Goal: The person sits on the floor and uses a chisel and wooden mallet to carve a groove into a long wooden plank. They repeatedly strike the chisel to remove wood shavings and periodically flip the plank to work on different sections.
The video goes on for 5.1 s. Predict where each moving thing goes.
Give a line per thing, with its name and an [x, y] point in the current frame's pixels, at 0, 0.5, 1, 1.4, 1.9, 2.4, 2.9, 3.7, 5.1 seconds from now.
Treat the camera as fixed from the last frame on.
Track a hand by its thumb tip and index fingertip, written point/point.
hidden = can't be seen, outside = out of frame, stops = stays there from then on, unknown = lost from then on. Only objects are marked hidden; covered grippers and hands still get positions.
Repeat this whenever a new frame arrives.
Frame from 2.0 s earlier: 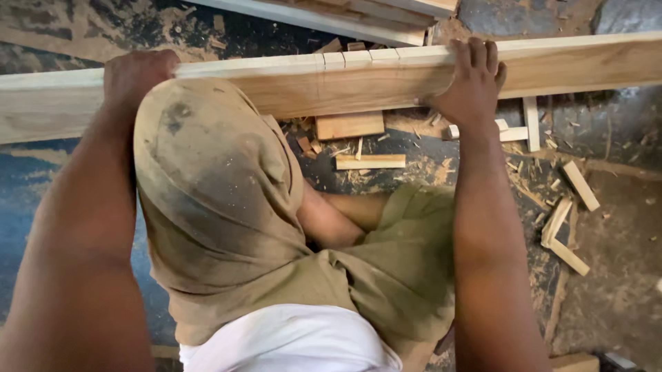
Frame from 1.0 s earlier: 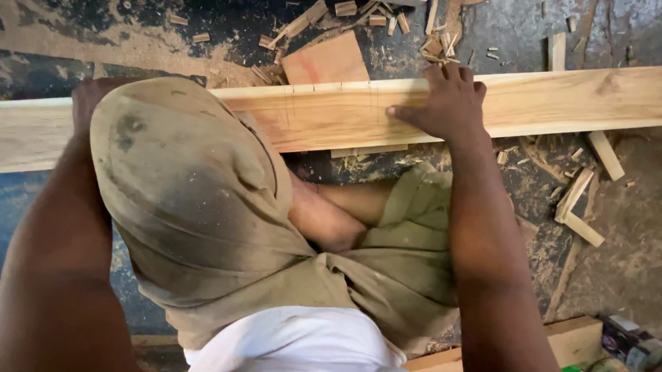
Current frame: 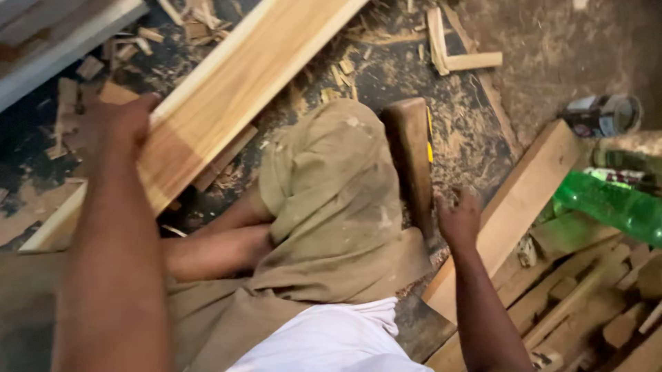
chisel with yellow and black handle: [429, 147] [427, 156] [431, 118] outside outside outside outside [49, 154] hidden
club-shaped wooden mallet: [411, 155] [411, 155] [411, 155] [408, 147] [404, 138] [400, 115] [186, 57] [216, 43] [95, 141]
flat reddish wooden block: [118, 98] [143, 114] [89, 162] stops
left hand: [160, 96]/[81, 97] [179, 113]/[126, 102] [67, 85]/[86, 81] outside unknown
right hand: [440, 196]/[455, 189] [431, 172]/[428, 176] [434, 152]/[433, 172] [285, 162]/[286, 116] [397, 195]/[406, 175] [383, 164]/[403, 141] [235, 148]/[230, 126] [241, 150]/[234, 125] [156, 134]/[110, 98]

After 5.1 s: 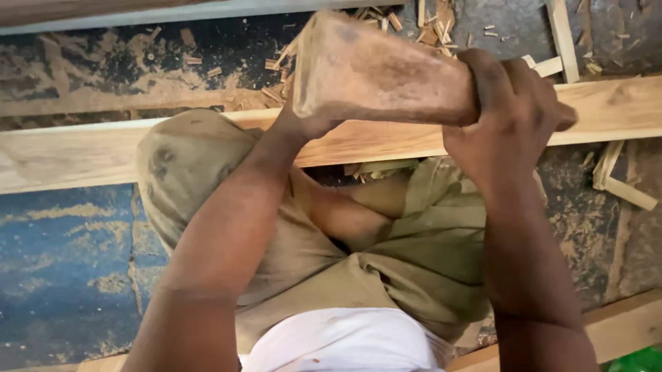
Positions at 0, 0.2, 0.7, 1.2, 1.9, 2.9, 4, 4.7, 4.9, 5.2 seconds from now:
chisel with yellow and black handle: hidden [303, 48] [334, 71] [342, 71] [340, 75] [301, 60] [351, 73] [341, 84] [296, 42] [326, 68]
club-shaped wooden mallet: [403, 81] [502, 56] [502, 64] [553, 78] [577, 59] [506, 62] [581, 61] [411, 55] [487, 64] [485, 69]
left hand: [360, 79]/[354, 79] [345, 56]/[341, 61] [366, 82]/[350, 83] [371, 81]/[356, 81] [367, 82]/[354, 82] [340, 56]/[332, 65] [375, 84]/[362, 82] [369, 83]/[356, 82] [342, 43]/[332, 48] [360, 76]/[345, 77]
right hand: [448, 104]/[467, 62] [446, 111]/[485, 69] [447, 118]/[471, 85] [494, 90]/[515, 57] [469, 108]/[504, 47] [452, 116]/[479, 83] [480, 94]/[505, 69] [459, 91]/[480, 48] [433, 117]/[460, 83] [441, 122]/[461, 93]

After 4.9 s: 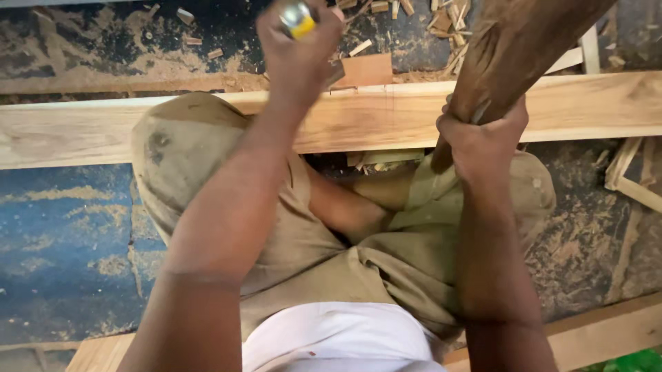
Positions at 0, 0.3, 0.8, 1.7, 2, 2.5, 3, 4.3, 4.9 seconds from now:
chisel with yellow and black handle: [302, 25] [332, 55] [351, 51] [346, 71] [350, 67] [359, 57] [420, 54] [406, 48] [420, 57]
club-shaped wooden mallet: [509, 54] [506, 59] [571, 116] [428, 39] [418, 66] [537, 60] [646, 129] [596, 65] [644, 52]
left hand: [351, 28]/[339, 32] [368, 64]/[353, 65] [378, 65]/[365, 65] [377, 73]/[366, 71] [372, 66]/[370, 50] [398, 65]/[383, 70] [448, 66]/[431, 68] [434, 62]/[419, 60] [446, 67]/[434, 62]
right hand: [446, 110]/[478, 74] [454, 115]/[478, 84] [512, 138]/[540, 93] [476, 92]/[505, 41] [480, 85]/[496, 47] [475, 99]/[506, 69] [606, 132]/outside [522, 103]/[563, 72] [565, 106]/[628, 51]

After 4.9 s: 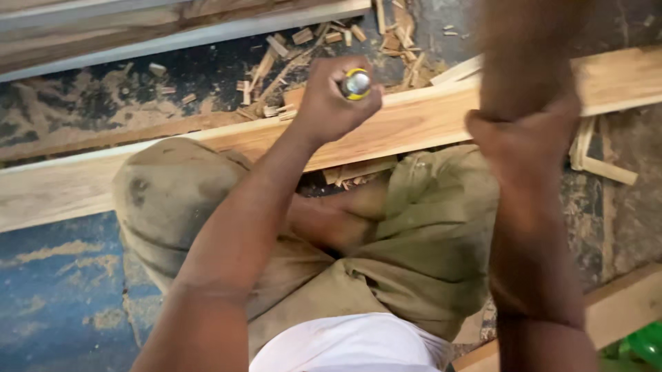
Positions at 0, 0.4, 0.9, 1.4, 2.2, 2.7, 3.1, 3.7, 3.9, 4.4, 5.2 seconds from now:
chisel with yellow and black handle: [356, 84] [348, 90] [302, 64] [342, 81] [344, 86] [298, 59] [259, 89] [287, 98] [262, 96] [281, 94] [286, 103]
club-shaped wooden mallet: [528, 52] [437, 53] [491, 58] [474, 64] [546, 54] [472, 65] [461, 72] [448, 71] [452, 71] [473, 111] [375, 56]
left hand: [381, 89]/[369, 86] [372, 95]/[365, 88] [342, 62]/[338, 70] [372, 85]/[359, 89] [369, 90]/[358, 92] [339, 51]/[335, 69] [299, 92]/[285, 99] [314, 104]/[298, 107] [296, 103]/[283, 106] [310, 102]/[293, 103] [315, 106]/[305, 106]
right hand: [482, 106]/[513, 54] [465, 101]/[490, 49] [438, 116]/[477, 71] [425, 117]/[450, 81] [457, 110]/[486, 60] [422, 125]/[440, 90] [442, 129]/[436, 118] [435, 132]/[432, 116] [437, 133]/[433, 116] [456, 132]/[465, 81] [383, 111]/[389, 55]

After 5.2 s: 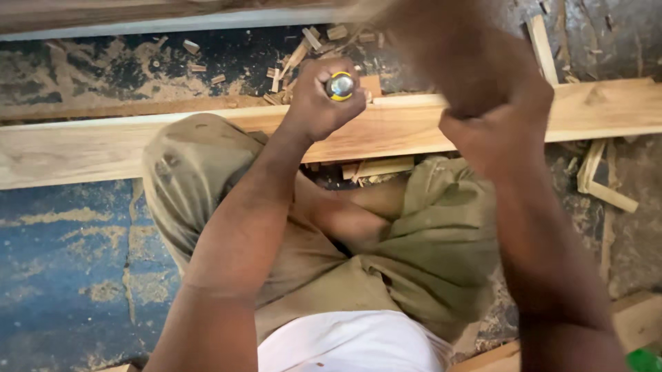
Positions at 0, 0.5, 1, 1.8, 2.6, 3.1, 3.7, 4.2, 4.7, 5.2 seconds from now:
chisel with yellow and black handle: [340, 86] [288, 44] [315, 71] [320, 70] [333, 72] [330, 72] [333, 78] [309, 73] [286, 69] [312, 72]
club-shaped wooden mallet: [455, 50] [473, 67] [480, 71] [478, 71] [479, 70] [498, 69] [504, 52] [370, 70] [418, 63] [492, 77]
left hand: [369, 93]/[357, 92] [320, 23]/[313, 34] [350, 79]/[331, 80] [353, 78]/[336, 78] [363, 79]/[344, 80] [359, 81]/[343, 82] [358, 87]/[348, 83] [359, 90]/[352, 84] [324, 72]/[313, 58] [351, 76]/[335, 84]
right hand: [448, 104]/[472, 50] [440, 131]/[472, 85] [456, 123]/[468, 95] [455, 124]/[465, 96] [452, 126]/[466, 96] [456, 136]/[476, 99] [435, 97]/[464, 42] [442, 94]/[459, 40] [439, 100]/[464, 50] [455, 127]/[472, 93]

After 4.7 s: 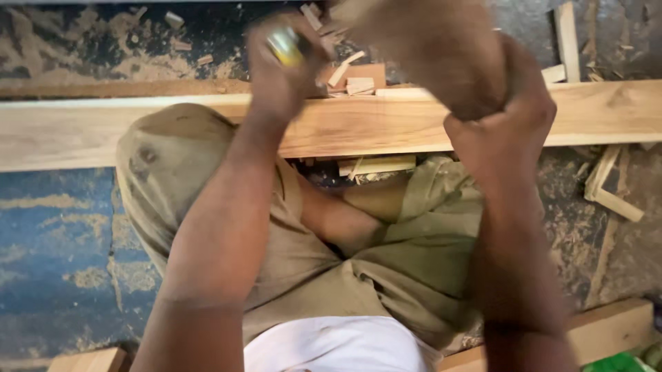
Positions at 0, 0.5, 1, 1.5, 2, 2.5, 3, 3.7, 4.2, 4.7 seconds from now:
chisel with yellow and black handle: [287, 48] [316, 55] [313, 53] [330, 62] [355, 61] [365, 63] [338, 52] [297, 36] [333, 58] [357, 70]
club-shaped wooden mallet: [440, 50] [521, 67] [517, 73] [513, 75] [562, 75] [565, 70] [418, 66] [522, 58] [514, 62] [508, 67]
left hand: [330, 53]/[319, 35] [361, 62]/[343, 70] [360, 62]/[344, 67] [374, 72]/[355, 77] [389, 74]/[371, 73] [391, 77]/[378, 73] [380, 87]/[379, 78] [347, 31]/[338, 38] [376, 64]/[357, 72] [395, 75]/[372, 81]
right hand: [459, 94]/[497, 38] [472, 121]/[496, 84] [468, 125]/[491, 86] [462, 124]/[483, 87] [478, 127]/[503, 92] [503, 102]/[539, 40] [495, 98]/[511, 42] [471, 107]/[509, 67] [485, 102]/[496, 71] [480, 101]/[497, 66]

